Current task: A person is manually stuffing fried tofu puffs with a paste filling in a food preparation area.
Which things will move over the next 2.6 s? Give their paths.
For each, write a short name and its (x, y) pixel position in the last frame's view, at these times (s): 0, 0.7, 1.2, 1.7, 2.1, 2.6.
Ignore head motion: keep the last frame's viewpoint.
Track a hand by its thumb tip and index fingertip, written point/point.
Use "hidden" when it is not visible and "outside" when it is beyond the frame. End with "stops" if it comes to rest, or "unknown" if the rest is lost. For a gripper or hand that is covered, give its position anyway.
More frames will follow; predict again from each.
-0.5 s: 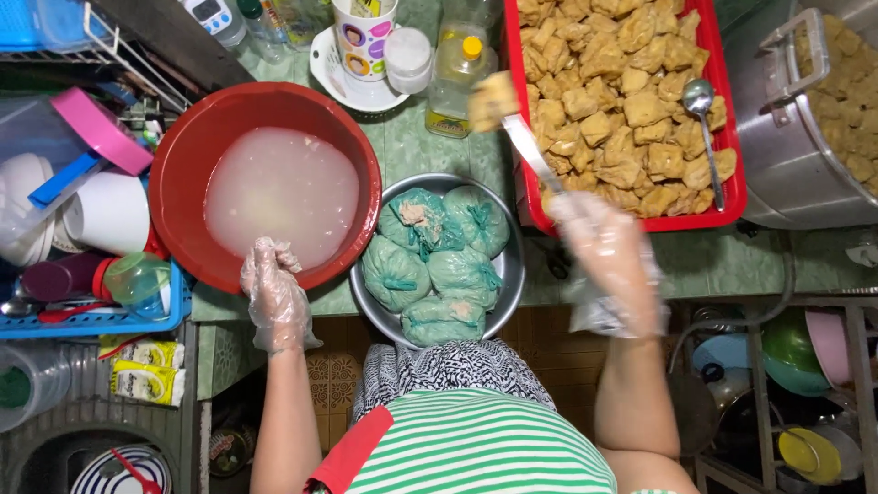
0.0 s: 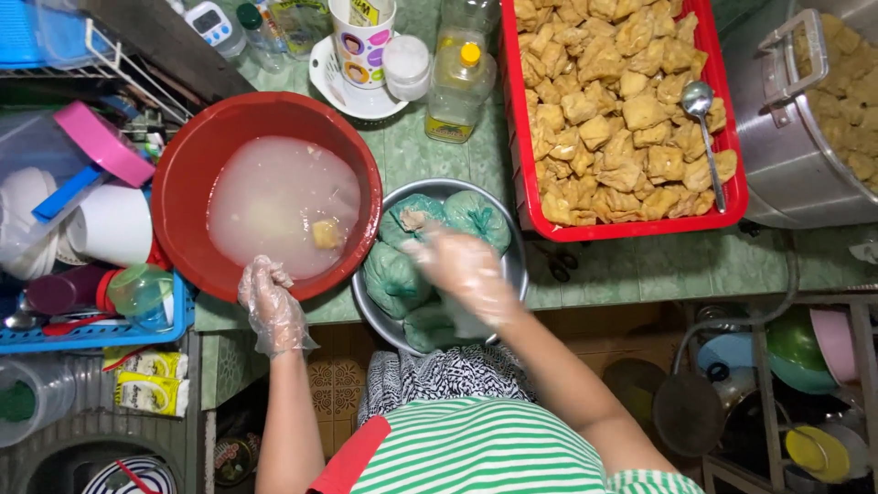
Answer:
metal tongs: (395, 244) (585, 139) (410, 227) (533, 204) (649, 212) (483, 188)
fried tofu puff: hidden hidden (356, 181) (336, 233) stops
left hand: (262, 260)/(273, 275) (275, 245)/(285, 263) (272, 249)/(282, 266) (267, 243)/(274, 257) (279, 238)/(285, 253) (266, 255)/(273, 264)
right hand: (413, 250)/(429, 238) (593, 193)/(598, 211) (420, 259)/(429, 254) (527, 237)/(536, 242) (655, 249)/(667, 271) (503, 239)/(516, 234)

